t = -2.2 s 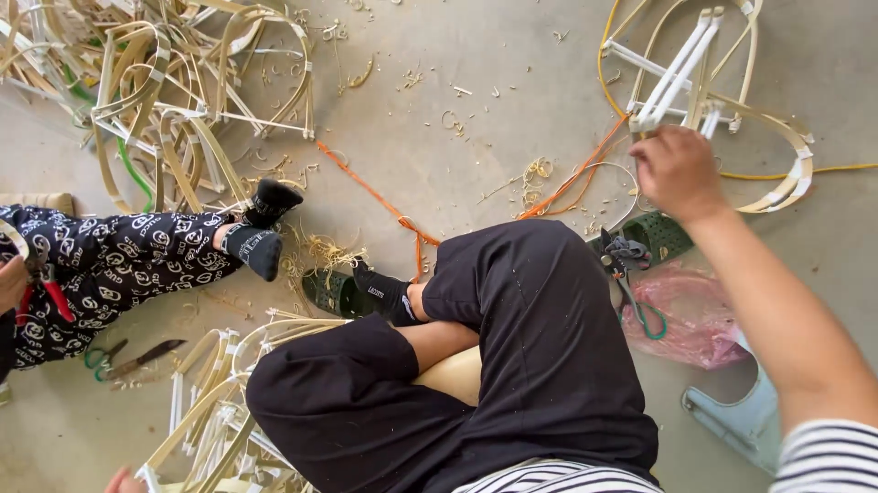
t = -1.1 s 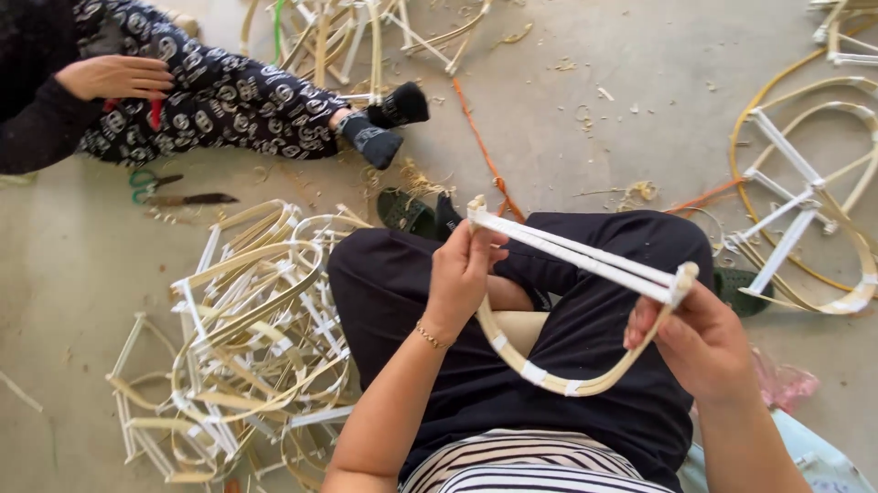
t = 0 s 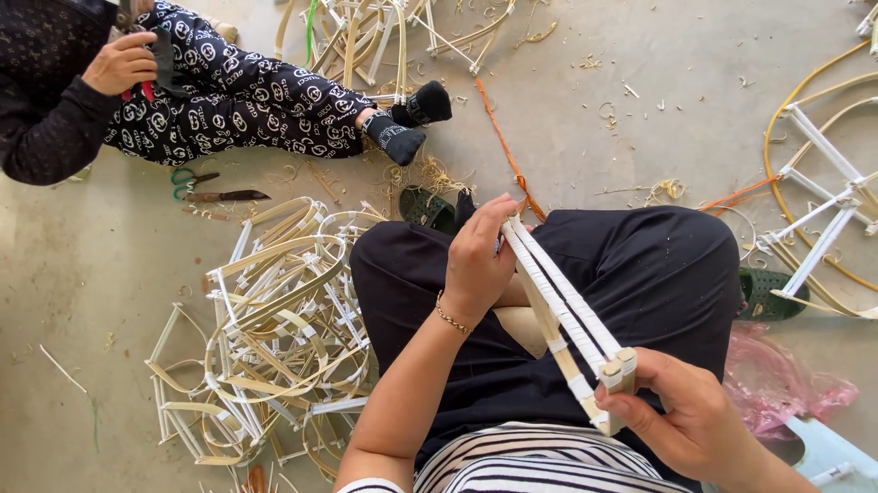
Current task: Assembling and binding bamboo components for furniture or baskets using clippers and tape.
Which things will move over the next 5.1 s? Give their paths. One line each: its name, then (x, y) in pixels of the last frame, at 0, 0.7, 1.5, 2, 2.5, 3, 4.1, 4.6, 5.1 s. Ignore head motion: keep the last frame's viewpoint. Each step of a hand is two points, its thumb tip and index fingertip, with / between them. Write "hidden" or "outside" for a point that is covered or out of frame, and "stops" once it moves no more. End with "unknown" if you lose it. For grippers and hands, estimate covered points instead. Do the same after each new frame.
U-shaped bamboo frame with white crossbar: (562, 322) (626, 298) (696, 255) (636, 290) (745, 351) (648, 253) (722, 266) (715, 271) (718, 288)
dark gray sanding pad: hidden hidden hidden hidden hidden (693, 287) (659, 282) (645, 290) (665, 288)
left hand: (529, 226)/(513, 203) (560, 313)/(565, 255) (561, 295)/(562, 238) (519, 255)/(527, 252) (646, 340)/(667, 330) (622, 309)/(633, 303) (630, 322)/(648, 321) stops
right hand: (614, 402)/(608, 376) (687, 272)/(665, 250) (806, 244)/(776, 244) (811, 332)/(785, 317) (846, 281)/(819, 262) (692, 307)/(717, 288) (662, 291)/(679, 284) (666, 291)/(674, 287) (664, 299)/(677, 294)

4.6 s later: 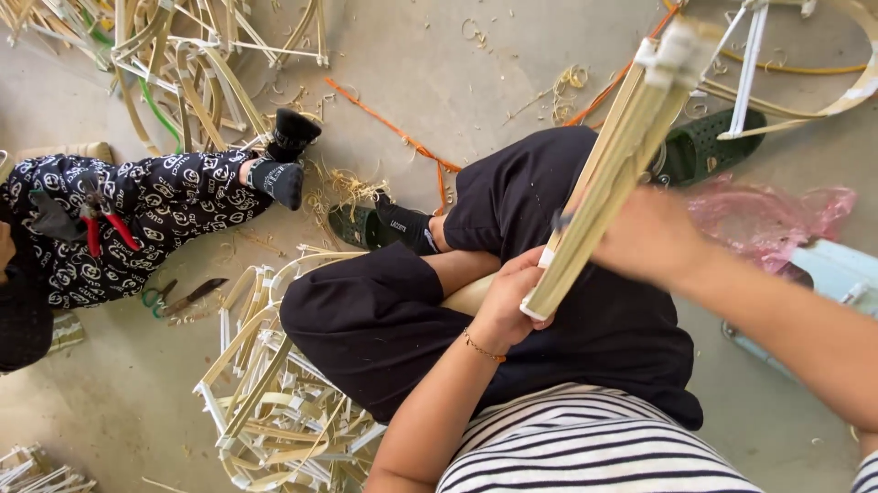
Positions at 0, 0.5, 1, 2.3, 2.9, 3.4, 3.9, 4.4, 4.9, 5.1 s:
U-shaped bamboo frame with white crossbar: (613, 171) (625, 187) (570, 200) (545, 205) (556, 207) (588, 229) (540, 131) (607, 161) (591, 155) (594, 159)
dark gray sanding pad: (562, 220) (582, 207) (700, 134) (576, 217) (607, 165) (693, 174) (624, 210) (558, 215) (571, 161) (577, 154)
left hand: (549, 271)/(567, 257) (548, 269)/(565, 256) (528, 295)/(550, 279) (525, 323)/(539, 306) (535, 320)/(550, 308) (461, 277)/(468, 245) (486, 274)/(512, 264) (547, 317)/(542, 320) (545, 316)/(534, 325) (540, 316)/(533, 323)
right hand: (567, 226)/(580, 211) (568, 236)/(586, 216) (665, 139)/(696, 121) (581, 243)/(570, 213) (584, 229)/(577, 203) (674, 192)/(678, 155) (633, 244)/(624, 204) (584, 237)/(560, 209) (583, 196)/(591, 148) (583, 185)/(581, 148)

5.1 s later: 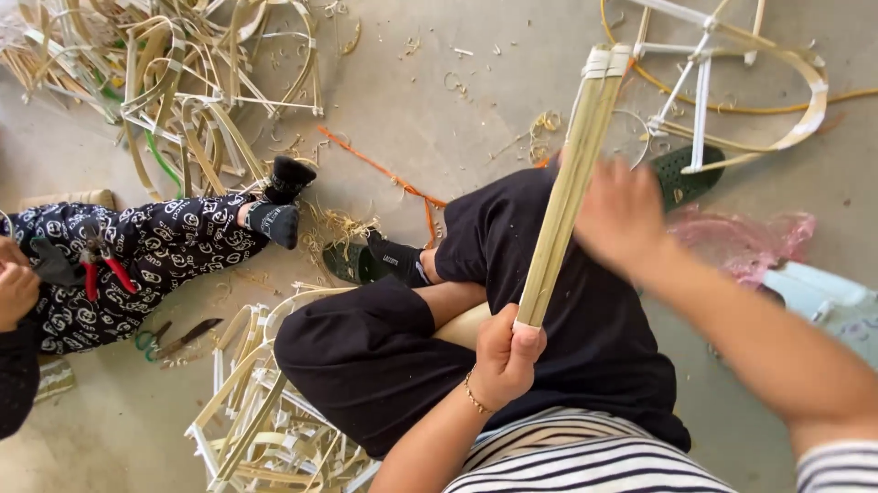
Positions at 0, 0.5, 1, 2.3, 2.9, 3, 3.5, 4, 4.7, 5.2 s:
U-shaped bamboo frame with white crossbar: (569, 185) (538, 188) (561, 199) (580, 185) (503, 265) (467, 231) (548, 214) (524, 204) (480, 214) (495, 280)
dark gray sanding pad: (555, 182) (569, 165) (556, 302) (598, 245) (475, 254) (489, 254) (472, 246) (471, 244) (461, 250) (468, 250)
left hand: (529, 330)/(524, 340) (507, 332)/(521, 337) (524, 335)/(533, 332) (485, 319)/(515, 317) (490, 282)/(496, 261) (482, 275)/(487, 255) (488, 273)/(479, 247) (486, 276)/(485, 253) (484, 276)/(487, 260) (476, 279)/(479, 265)
right hand: (563, 210)/(559, 177) (573, 214)/(558, 186) (571, 298)/(547, 271) (577, 246)/(576, 228) (479, 252)/(473, 244) (479, 250)/(469, 241) (466, 249)/(475, 238) (467, 247)/(477, 236) (459, 251)/(472, 240) (462, 250)/(467, 236)

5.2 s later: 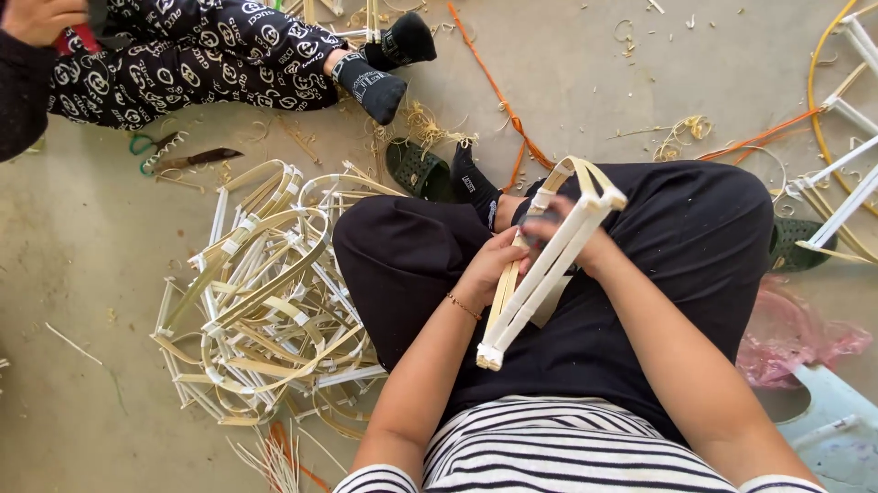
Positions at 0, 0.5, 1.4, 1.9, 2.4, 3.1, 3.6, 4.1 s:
U-shaped bamboo frame with white crossbar: (546, 260) (540, 258) (511, 259) (549, 263) (508, 234) (575, 223) (573, 270) (203, 275)
dark gray sanding pad: (540, 219) (529, 228) (530, 224) (531, 222) (825, 293) (785, 335) stops
left hand: (528, 251)/(537, 238) (524, 249)/(533, 236) (523, 246)/(534, 231) (526, 257)/(528, 255) (515, 245)/(538, 229) (472, 240)/(499, 229) (469, 241)/(469, 208) (230, 307)/(251, 297)
right hand: (533, 216)/(540, 205) (519, 226)/(522, 220) (522, 213)/(534, 199) (518, 228)/(526, 216) (812, 296)/(816, 287) (627, 228)/(628, 263) (606, 292)/(606, 306) outside/(867, 224)

